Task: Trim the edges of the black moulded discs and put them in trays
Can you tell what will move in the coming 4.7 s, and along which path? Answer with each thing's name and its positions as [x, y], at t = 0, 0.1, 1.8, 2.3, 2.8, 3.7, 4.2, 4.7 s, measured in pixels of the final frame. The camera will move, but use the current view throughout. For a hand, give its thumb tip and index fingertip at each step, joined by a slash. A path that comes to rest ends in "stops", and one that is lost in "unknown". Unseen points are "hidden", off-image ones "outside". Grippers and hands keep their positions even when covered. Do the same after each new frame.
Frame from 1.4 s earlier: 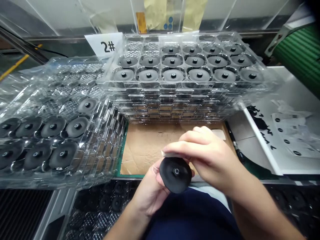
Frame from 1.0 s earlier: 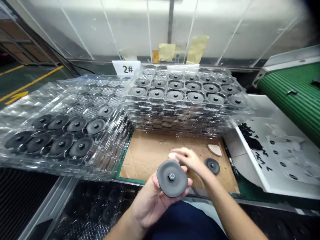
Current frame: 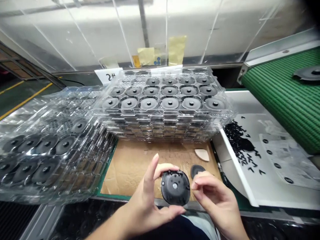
black moulded disc: [175, 187] [178, 186] outside outside hidden hidden hidden hidden
black moulded disc: [310, 74] [310, 74] hidden hidden hidden [138, 159] [133, 149] [132, 159]
white wedge-shaped sponge: hidden hidden [160, 174] [160, 174] [160, 174] [160, 174] [156, 164] [140, 176]
left hand: [177, 207]/[154, 156] [180, 205]/[158, 152] outside outside [125, 222]/[124, 208] [140, 174]/[141, 160] [130, 159]/[134, 151] [131, 167]/[132, 156]

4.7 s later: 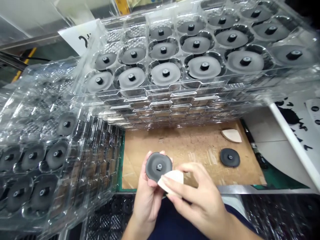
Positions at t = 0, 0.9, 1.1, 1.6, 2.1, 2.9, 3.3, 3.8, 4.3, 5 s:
black moulded disc: [159, 167] [162, 166] [164, 170] [170, 179] [173, 170] [189, 181] [179, 196] [202, 205] outside outside
white wedge-shaped sponge: [171, 181] [192, 182] [197, 175] [168, 171] [201, 195] [204, 167] [176, 184] [225, 213] hidden hidden
left hand: [157, 173]/[151, 154] [157, 176]/[153, 153] [161, 180]/[155, 155] [172, 184]/[162, 157] [169, 178]/[164, 151] [188, 193]/[183, 167] [188, 189]/[185, 174] [206, 223]/[199, 176] unknown
right hand: [175, 177]/[166, 169] [197, 171]/[187, 177] [195, 168]/[190, 164] [182, 181]/[167, 176] [200, 190]/[193, 185] [209, 179]/[199, 168] [190, 190]/[175, 183] [227, 217]/[207, 212] [203, 188]/[181, 196] [190, 159]/[194, 149]

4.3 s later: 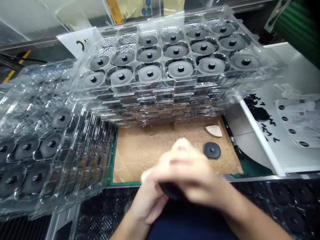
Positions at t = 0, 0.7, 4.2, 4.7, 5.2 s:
black moulded disc: [167, 211] outside [171, 180] [166, 160] [165, 173]
white wedge-shaped sponge: hidden hidden [154, 160] [188, 149] [167, 187]
right hand: [172, 161]/[156, 168] [176, 153]/[180, 144] [172, 160]/[154, 159] [183, 155]/[176, 148] [174, 183]/[161, 179]

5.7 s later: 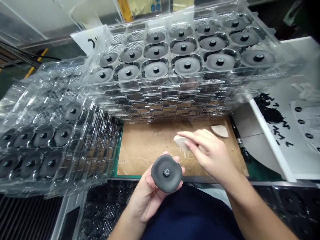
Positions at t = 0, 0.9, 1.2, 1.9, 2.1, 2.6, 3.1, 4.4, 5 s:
black moulded disc: [166, 173] hidden hidden [161, 171] [161, 172] [165, 181] [164, 183] hidden [158, 171]
white wedge-shaped sponge: [182, 142] [142, 188] [141, 185] [150, 179] [159, 180] [163, 169] [174, 144] [146, 182] [185, 153]
right hand: [185, 145]/[175, 140] [173, 179]/[154, 181] [173, 170]/[153, 171] [174, 181]/[160, 169] [159, 185]/[146, 179] [180, 175]/[165, 173] [179, 150]/[168, 146] [175, 183]/[156, 182] [183, 159]/[176, 150]

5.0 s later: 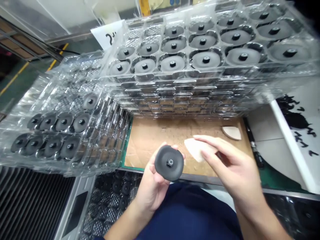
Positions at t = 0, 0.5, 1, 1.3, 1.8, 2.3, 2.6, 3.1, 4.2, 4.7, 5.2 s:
black moulded disc: [169, 163] [168, 166] [167, 169] [165, 172] [167, 167] [168, 163] [155, 160] [162, 160] [170, 166] [178, 176] [178, 168]
white wedge-shaped sponge: [197, 149] [157, 176] [165, 143] [165, 150] [165, 159] [163, 147] [163, 154] [164, 167] [192, 161] [180, 163] [174, 152]
right hand: [195, 154]/[187, 145] [176, 182]/[159, 172] [179, 152]/[165, 154] [186, 159]/[180, 159] [179, 165]/[161, 167] [176, 150]/[161, 151] [177, 158]/[172, 159] [164, 168]/[151, 164] [194, 157]/[188, 154] [191, 166]/[171, 171] [192, 169]/[170, 162]

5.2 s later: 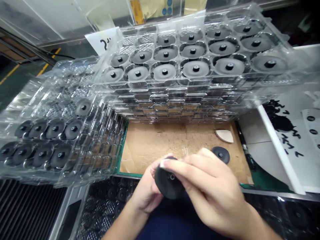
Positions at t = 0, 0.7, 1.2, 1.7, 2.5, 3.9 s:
black moulded disc: [170, 178] [166, 165] [164, 170] [162, 196] [154, 177] [173, 189]
white wedge-shaped sponge: [165, 164] [156, 169] [177, 170] [136, 186] [173, 156] [173, 156]
left hand: [164, 183]/[173, 157] [166, 175]/[164, 150] [161, 177]/[162, 156] [166, 189]/[171, 169] [134, 177]/[159, 156] [180, 213]/[160, 147]
right hand: [183, 180]/[162, 174] [171, 183]/[153, 174] [183, 172]/[171, 166] [162, 182]/[141, 188] [188, 153]/[181, 152] [180, 199]/[177, 187]

